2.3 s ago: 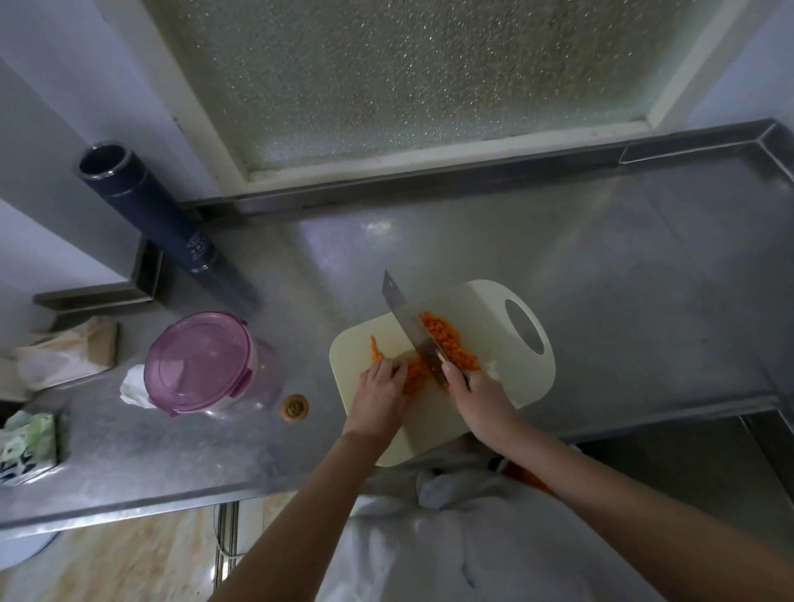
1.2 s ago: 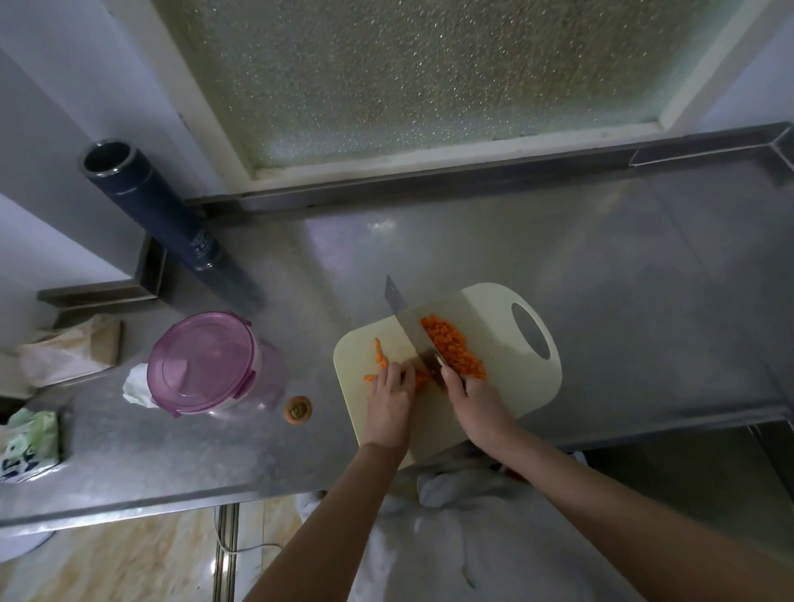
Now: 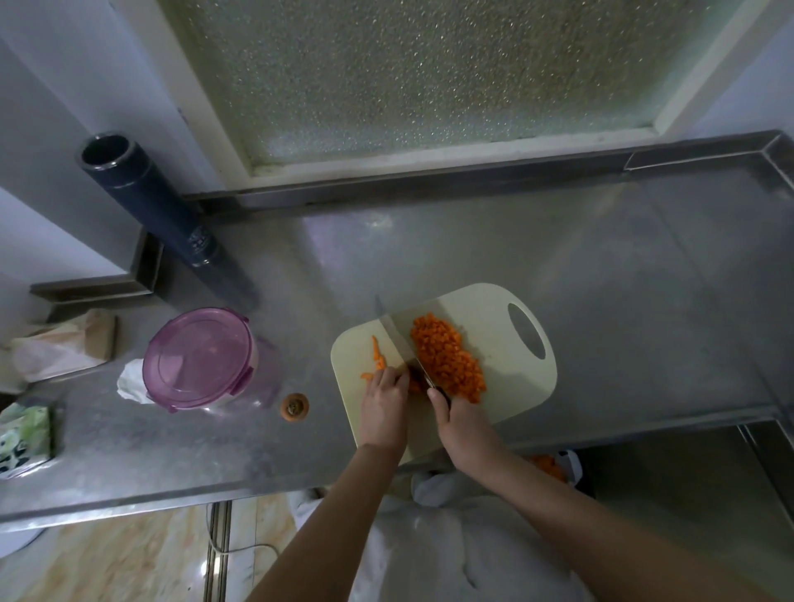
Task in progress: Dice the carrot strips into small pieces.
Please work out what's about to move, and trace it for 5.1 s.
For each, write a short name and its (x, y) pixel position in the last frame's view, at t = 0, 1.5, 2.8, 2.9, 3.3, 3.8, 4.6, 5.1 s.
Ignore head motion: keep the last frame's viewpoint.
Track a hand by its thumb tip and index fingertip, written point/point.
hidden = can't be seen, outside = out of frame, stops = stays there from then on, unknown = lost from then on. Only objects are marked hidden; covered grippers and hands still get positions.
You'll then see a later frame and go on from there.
left hand: (401, 423)/(408, 391) (395, 417)/(402, 392) (389, 388)/(404, 374) (390, 387)/(404, 375) (399, 387)/(405, 373) (397, 375)/(400, 369) (405, 375)/(385, 340) (397, 390)/(401, 376)
right hand: (429, 386)/(436, 422) (432, 393)/(445, 438) (442, 387)/(450, 431) (440, 390)/(449, 431) (423, 382)/(431, 422) (436, 366)/(452, 407) (442, 365)/(458, 411) (443, 387)/(458, 431)

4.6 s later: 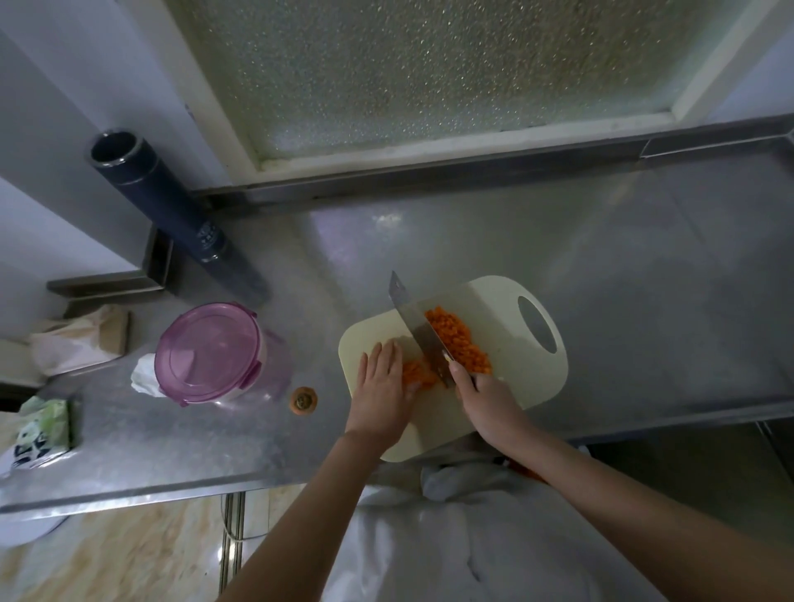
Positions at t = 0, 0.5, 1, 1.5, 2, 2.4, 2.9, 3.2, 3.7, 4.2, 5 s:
kitchen knife with black handle: (423, 333) (422, 351) (411, 349) (423, 338) (418, 349) (410, 350) (406, 342) (416, 328) (426, 330) (418, 345) (412, 332)
left hand: (413, 369)/(393, 334) (405, 384)/(409, 370) (410, 392)/(415, 379) (412, 381)/(411, 375) (402, 380)/(408, 370) (397, 391)/(407, 387) (398, 394)/(409, 391) (404, 381)/(410, 378) (424, 399)/(411, 373) (413, 399)/(406, 373) (413, 391)/(409, 362)
right hand: (450, 360)/(466, 406) (451, 381)/(466, 426) (432, 376)/(438, 412) (451, 366)/(464, 412) (447, 377)/(464, 426) (436, 381)/(452, 427) (433, 368)/(438, 404) (445, 355)/(447, 395) (454, 356)/(467, 403) (445, 374)/(463, 420) (439, 360)/(452, 404)

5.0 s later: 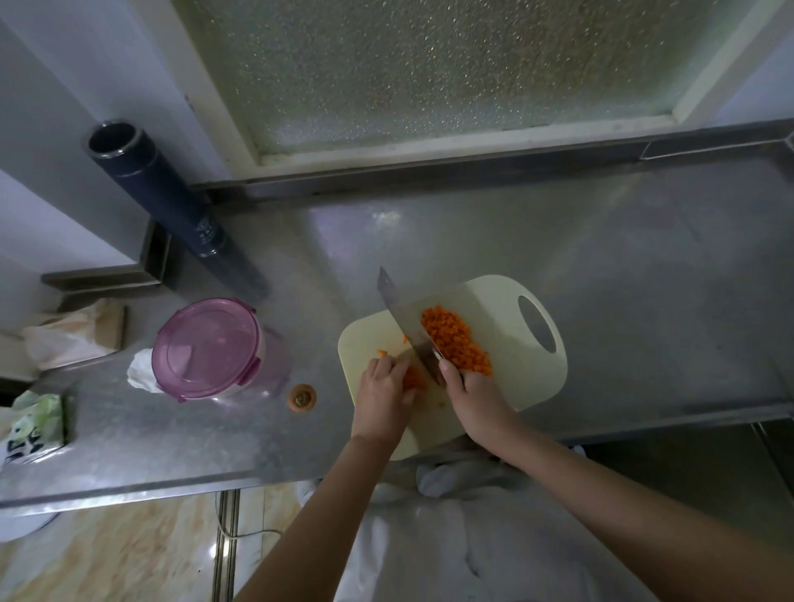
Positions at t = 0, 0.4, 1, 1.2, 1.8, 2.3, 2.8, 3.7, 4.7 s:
kitchen knife with black handle: (413, 330) (415, 340) (413, 352) (410, 354) (401, 334) (414, 332) (408, 355) (416, 337) (421, 342)
left hand: (413, 389)/(409, 360) (414, 382)/(399, 352) (396, 393)/(399, 382) (395, 397)/(401, 393) (400, 393)/(403, 391) (402, 387)/(395, 363) (388, 391)/(397, 385) (396, 380)/(399, 380) (413, 393)/(391, 348)
right hand: (440, 358)/(452, 403) (444, 369)/(462, 415) (438, 382)/(458, 429) (436, 385)/(454, 431) (430, 365)/(444, 404) (443, 363)/(463, 411) (432, 383)/(457, 428) (443, 364)/(452, 405) (450, 370)/(470, 418)

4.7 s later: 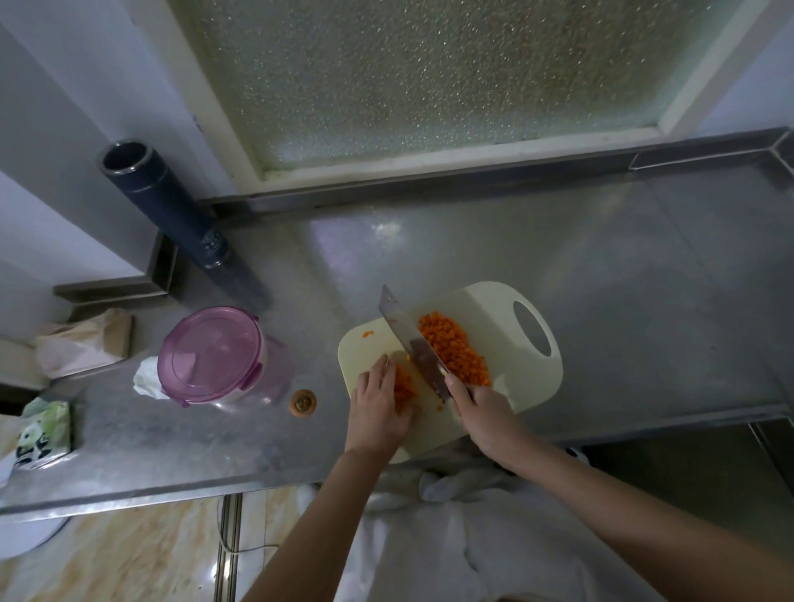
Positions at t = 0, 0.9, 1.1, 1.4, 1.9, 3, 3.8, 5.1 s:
kitchen knife with black handle: (417, 345) (422, 352) (418, 359) (407, 356) (415, 341) (416, 365) (407, 346) (393, 360)
left hand: (411, 397)/(390, 354) (405, 401)/(403, 371) (398, 405)/(407, 383) (403, 400)/(409, 390) (404, 401)/(408, 384) (404, 400)/(407, 374) (404, 409)/(410, 400) (396, 400)/(404, 391)
right hand: (446, 372)/(466, 419) (449, 380)/(467, 428) (443, 384)/(461, 431) (426, 385)/(445, 428) (440, 367)/(459, 411) (442, 390)/(470, 435) (432, 370)/(449, 412) (413, 388)/(434, 424)

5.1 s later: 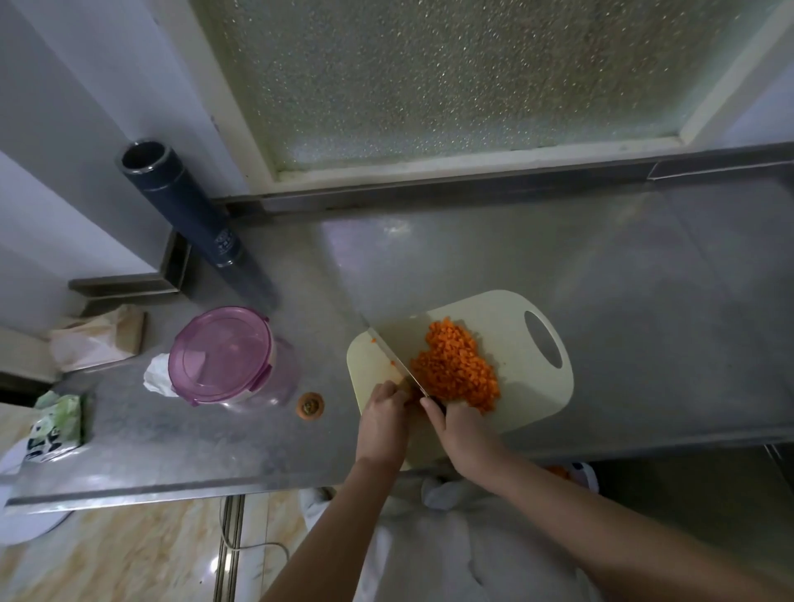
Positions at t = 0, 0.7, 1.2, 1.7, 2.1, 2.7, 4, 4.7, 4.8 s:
kitchen knife with black handle: (402, 366) (419, 357) (415, 374) (406, 363) (419, 355) (413, 374) (417, 365) (390, 375) (395, 364)
bunch of carrot strips: (407, 393) (412, 392) (409, 396) (409, 394) (410, 395) (404, 395) (396, 406) stops
left hand: (403, 406)/(411, 397) (403, 403)/(410, 380) (404, 402)/(413, 390) (403, 401)/(413, 387) (408, 399)/(413, 392) (400, 399)/(404, 394) (396, 411)/(392, 403) (392, 416)/(401, 403) (397, 412)/(403, 404)
right hand: (422, 395)/(442, 433) (448, 387)/(469, 433) (437, 408)/(458, 450) (424, 390)/(444, 429) (442, 381)/(460, 424) (439, 400)/(464, 447) (443, 394)/(459, 438) (409, 397)/(429, 425) (420, 388)/(437, 424)

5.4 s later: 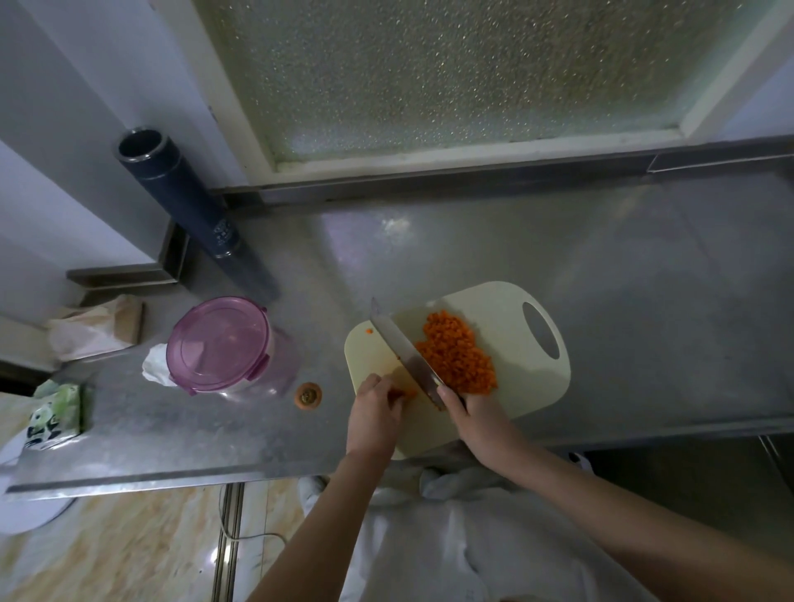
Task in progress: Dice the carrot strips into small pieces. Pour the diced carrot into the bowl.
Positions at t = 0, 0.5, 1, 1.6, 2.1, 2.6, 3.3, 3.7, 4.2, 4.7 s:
kitchen knife with black handle: (412, 357) (398, 359) (410, 352) (395, 355) (408, 367) (396, 361) (448, 319) (452, 305) (469, 315) (479, 325)
left hand: (401, 396)/(402, 389) (396, 397)/(400, 393) (404, 395)/(402, 387) (399, 398)/(402, 393) (398, 398)/(401, 392) (399, 403)/(406, 395) (397, 388)/(406, 374) (473, 364)/(458, 319) (461, 326)/(448, 288) (426, 314)/(418, 284)
right hand: (438, 385)/(450, 426) (419, 386)/(439, 423) (438, 380)/(450, 419) (421, 378)/(438, 413) (435, 394)/(461, 440) (417, 384)/(432, 417) (470, 351)/(478, 394) (477, 340)/(475, 386) (490, 339)/(491, 388) (505, 350)/(505, 396)

